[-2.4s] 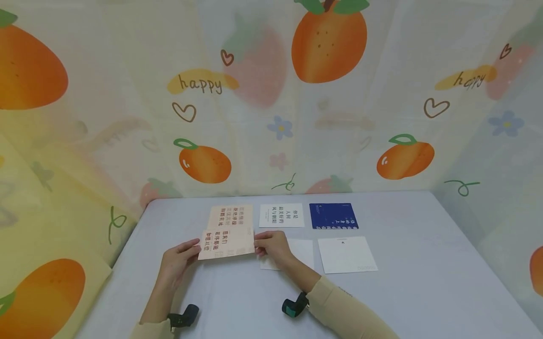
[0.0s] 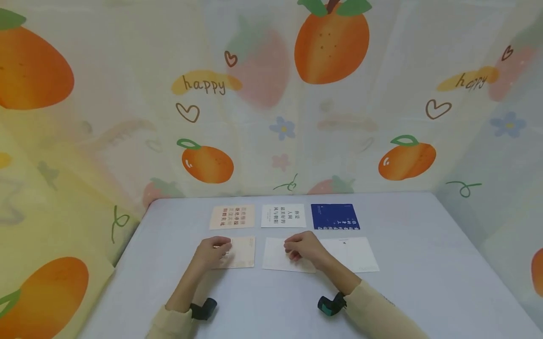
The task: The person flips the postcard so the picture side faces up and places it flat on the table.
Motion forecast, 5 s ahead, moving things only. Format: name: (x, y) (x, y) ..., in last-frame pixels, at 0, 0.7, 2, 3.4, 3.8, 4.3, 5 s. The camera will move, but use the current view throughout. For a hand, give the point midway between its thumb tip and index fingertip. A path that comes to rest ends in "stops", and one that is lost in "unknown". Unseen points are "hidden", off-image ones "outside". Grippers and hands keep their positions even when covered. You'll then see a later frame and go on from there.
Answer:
red postcard with white back: (288, 254) (290, 255) (288, 253) (287, 248) (287, 243) (287, 242) (287, 237)
left hand: (226, 243) (260, 248) (259, 246) (256, 245) (256, 239) stops
right hand: (279, 244) (307, 246) (307, 246) (307, 241) (308, 236) (309, 235) (310, 232)

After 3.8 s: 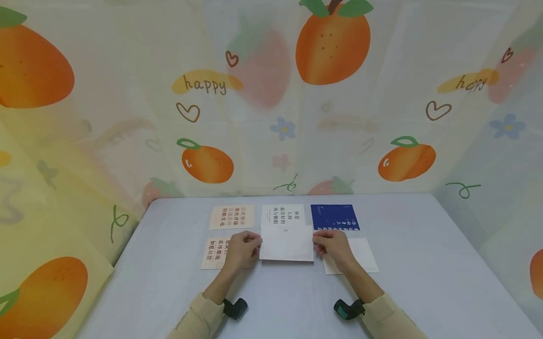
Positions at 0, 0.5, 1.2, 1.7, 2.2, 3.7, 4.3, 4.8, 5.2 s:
left hand: (256, 239) (256, 239) (256, 239) (253, 237) (256, 239) (258, 251) (258, 248) (283, 252) (311, 259)
right hand: (308, 237) (309, 235) (310, 232) (310, 231) (309, 235) (308, 247) (308, 248) (324, 242) (345, 241)

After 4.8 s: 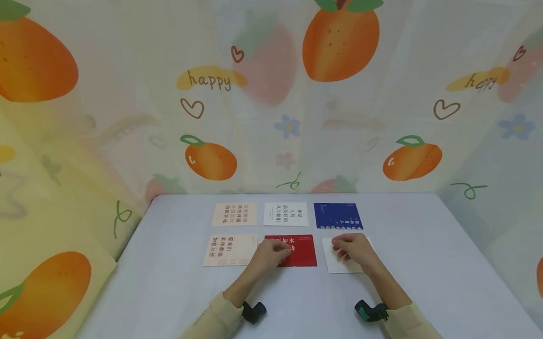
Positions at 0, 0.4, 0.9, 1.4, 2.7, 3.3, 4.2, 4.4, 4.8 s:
blue postcard with white back: (351, 254) (351, 254) (351, 254) (351, 255) (351, 243) (351, 235) (348, 235) stops
left hand: (285, 250) (314, 258) (326, 256) (324, 251) (320, 239) (320, 234) (316, 234) stops
right hand: (327, 241) (348, 240) (369, 246) (367, 246) (371, 233) (373, 225) (370, 228) (370, 232) (368, 238)

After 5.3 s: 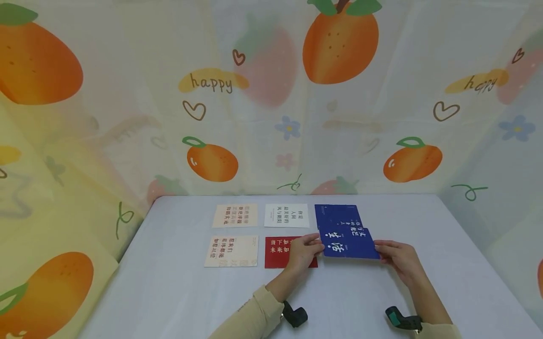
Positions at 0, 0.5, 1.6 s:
left hand: (317, 238) (319, 243) (320, 251)

